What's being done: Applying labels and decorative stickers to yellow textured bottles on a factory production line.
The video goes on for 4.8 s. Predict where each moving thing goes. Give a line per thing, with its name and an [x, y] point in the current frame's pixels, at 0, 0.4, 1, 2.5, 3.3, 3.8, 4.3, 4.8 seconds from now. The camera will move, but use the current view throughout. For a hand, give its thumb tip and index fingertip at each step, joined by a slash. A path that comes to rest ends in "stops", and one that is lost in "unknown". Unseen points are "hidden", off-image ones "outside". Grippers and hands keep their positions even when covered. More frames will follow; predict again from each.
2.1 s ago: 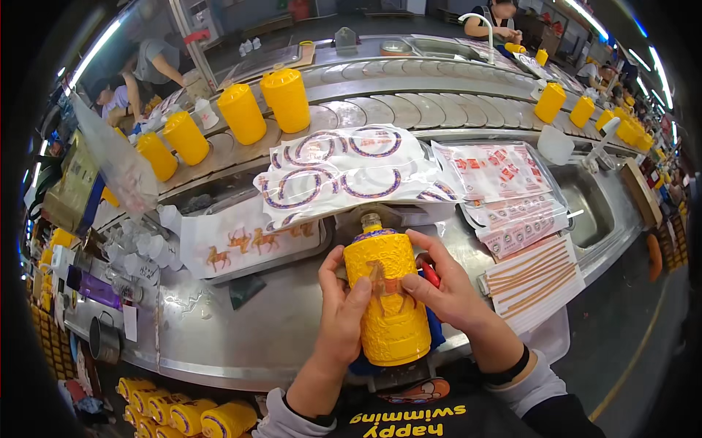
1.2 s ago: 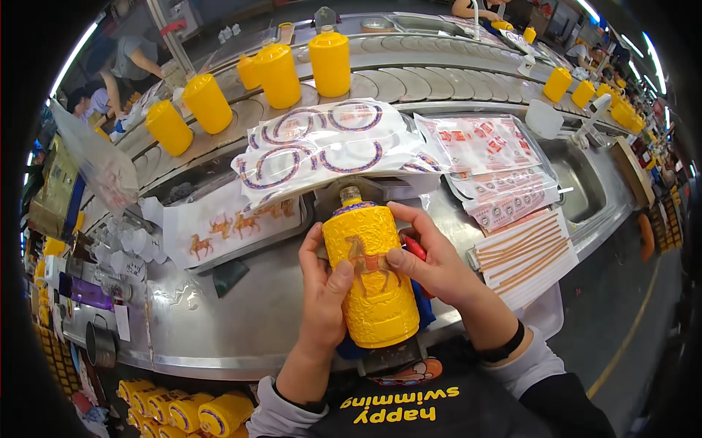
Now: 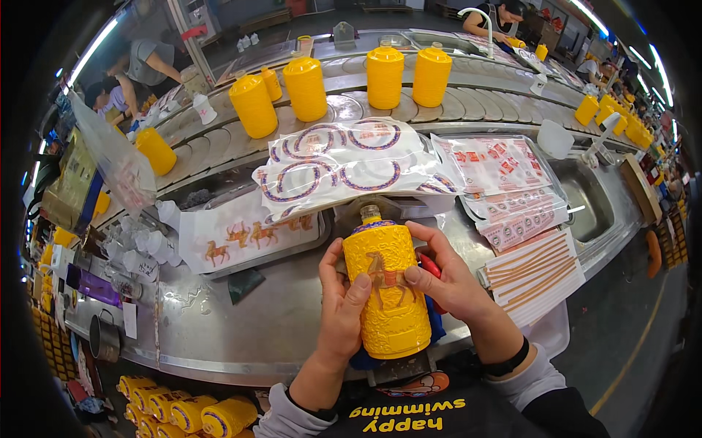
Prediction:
red squeegee: [429, 266] [429, 266] [439, 282] [421, 264] [433, 270] [429, 254] [436, 258] [442, 261]
right hand: [405, 273]/[407, 227] [404, 275]/[407, 229] [427, 263]/[427, 236] [401, 269]/[405, 232] [425, 255]/[432, 243] [426, 255]/[430, 238] [387, 294]/[390, 293] [436, 257]/[432, 237]

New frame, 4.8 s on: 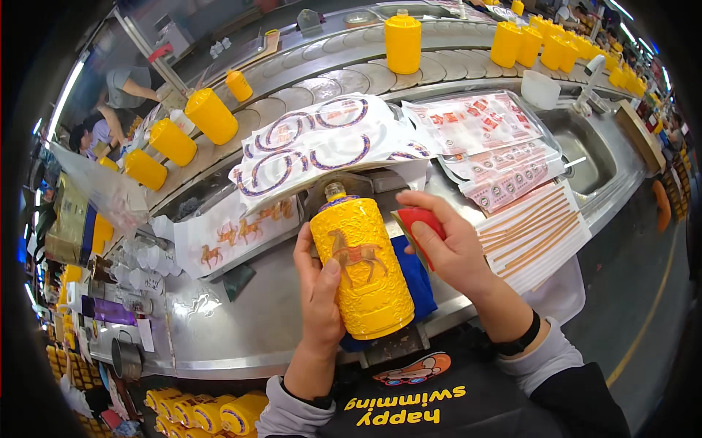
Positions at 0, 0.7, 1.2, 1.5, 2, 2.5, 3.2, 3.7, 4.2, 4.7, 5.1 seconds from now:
red squeegee: [419, 230] [397, 244] [401, 234] [378, 242] [354, 235] [455, 195] hidden hidden hidden hidden hidden
red Chinese character decal: hidden hidden hidden hidden hidden hidden [343, 116] [343, 116] [355, 100] [365, 96] [369, 93]
left hand: [333, 259]/[316, 222] [334, 262]/[314, 222] [332, 263]/[315, 222] [333, 260]/[315, 222] [316, 264]/[306, 227] [357, 314]/[324, 254] [361, 327]/[340, 282] [364, 329]/[337, 282] [367, 325]/[338, 283] [364, 326]/[343, 285] [365, 329]/[343, 288]
right hand: [410, 227]/[407, 206] [370, 262]/[377, 208] [388, 242]/[383, 211] [378, 238]/[378, 226] [346, 251]/[341, 234] [461, 209]/[441, 194] [380, 97]/[360, 100] [355, 108]/[377, 94] [371, 90]/[376, 91] [377, 93]/[383, 91] [375, 86]/[379, 83]

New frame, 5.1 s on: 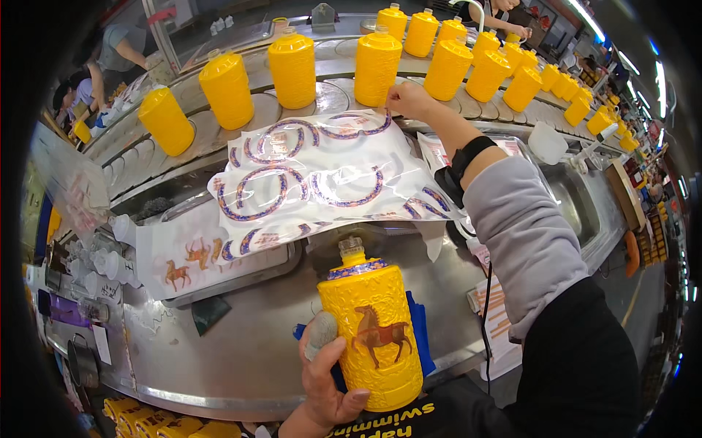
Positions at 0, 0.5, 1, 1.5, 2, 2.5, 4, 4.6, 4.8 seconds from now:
red Chinese character decal: [378, 113] [395, 110] [409, 127] [403, 124] hidden hidden [386, 353] [379, 353] [378, 354]
left hand: [365, 391]/[339, 345] [364, 382]/[334, 332] [298, 369]/[289, 310] [305, 157]/[332, 150] [300, 168]/[342, 154] [267, 163]/[301, 145] [376, 360]/[322, 305] [373, 364]/[323, 305] [371, 366]/[322, 305]
right hand: [386, 107]/[390, 104] [407, 103]/[412, 109] [420, 127]/[421, 127] [412, 121]/[417, 124] [401, 121]/[403, 122] [433, 118]/[437, 121] [404, 352]/[414, 336] [397, 353]/[410, 334] [397, 352]/[410, 333]

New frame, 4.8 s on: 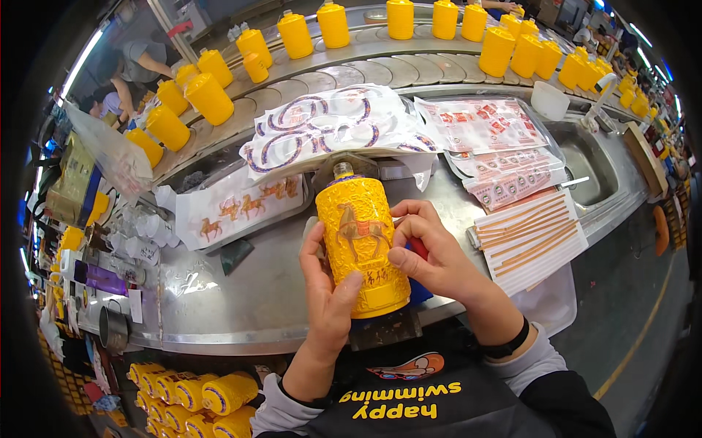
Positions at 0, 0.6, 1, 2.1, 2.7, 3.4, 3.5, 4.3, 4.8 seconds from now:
red squeegee: [418, 249] [417, 251] [397, 277] [409, 250] [409, 249] [412, 247] [432, 237] [375, 270] hidden
left hand: [360, 275]/[322, 223] [364, 276]/[322, 224] [361, 273]/[319, 222] [347, 271]/[321, 223] [356, 273]/[321, 223] [363, 274]/[321, 225] [362, 273]/[320, 224] [348, 304]/[309, 257] [377, 303]/[344, 267]
right hand: [386, 265]/[400, 250] [388, 265]/[400, 247] [401, 258]/[405, 240] [387, 261]/[396, 211] [382, 265]/[394, 209] [393, 256]/[397, 210] [407, 253]/[411, 211] [399, 284]/[392, 271] [493, 229]/[478, 214]

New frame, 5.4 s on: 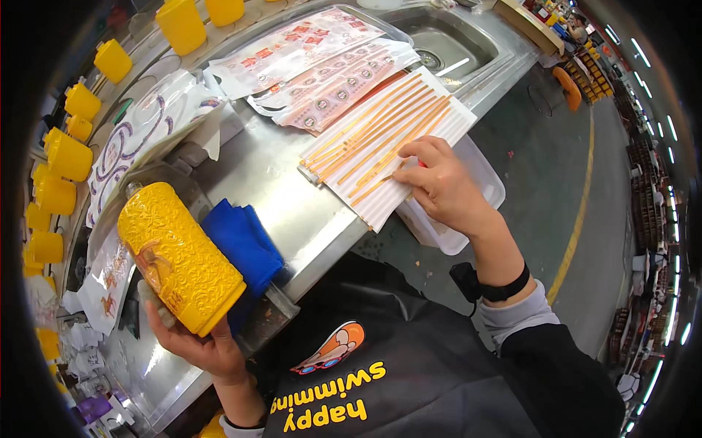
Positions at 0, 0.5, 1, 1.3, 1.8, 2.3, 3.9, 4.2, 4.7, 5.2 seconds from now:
red squeegee: hidden [407, 167] [295, 212] [232, 271] hidden hidden hidden hidden [277, 250] [293, 238]
thin orange decal strip: [386, 175] [379, 184] [288, 271] [210, 353] [211, 326] [213, 320] [212, 322] [212, 323] [227, 308] [236, 298]
left hand: [216, 317]/[150, 296] [231, 308]/[178, 293] [230, 325]/[184, 304] [239, 338]/[221, 316] [215, 326]/[207, 322] [217, 315]/[181, 294] [215, 314]/[178, 290] [232, 334]/[210, 334] [251, 332]/[248, 328] [252, 323]/[257, 320]
right hand: [415, 183]/[402, 173] [394, 191]/[396, 187] [303, 264]/[293, 262] [251, 328]/[241, 325] [258, 284]/[258, 276] [265, 276]/[265, 267] [253, 288]/[268, 269] [253, 286]/[261, 269] [264, 285]/[275, 270] [272, 276]/[286, 264]

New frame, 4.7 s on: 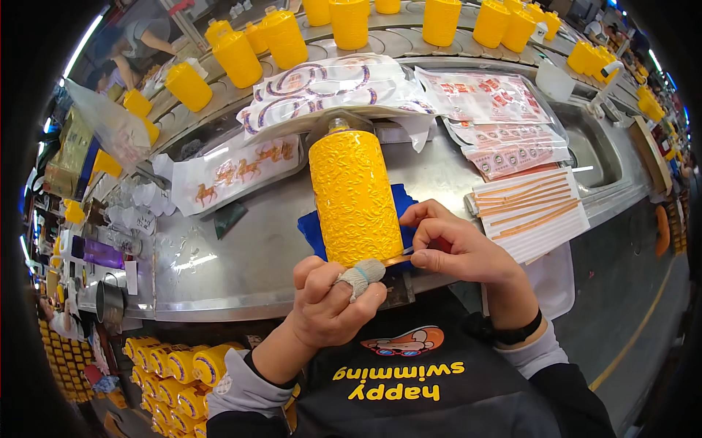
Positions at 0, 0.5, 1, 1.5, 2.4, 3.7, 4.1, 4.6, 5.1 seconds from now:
red squeegee: [441, 244] [458, 242] [454, 242] [453, 240] hidden hidden hidden [436, 240] hidden
left hand: [372, 295]/[382, 289] [371, 289]/[385, 287] [361, 287]/[371, 285] [366, 285]/[377, 283] [370, 282]/[380, 289] [362, 281]/[371, 291] [364, 281]/[375, 290] [357, 283]/[364, 287] [362, 284]/[374, 289]
right hand: [416, 264]/[425, 259] [428, 260]/[438, 258] [425, 257]/[434, 258] [426, 255]/[434, 256] [424, 251]/[433, 250] [418, 255]/[427, 254] [415, 254]/[425, 254] [408, 256]/[418, 255] [406, 260]/[412, 252]

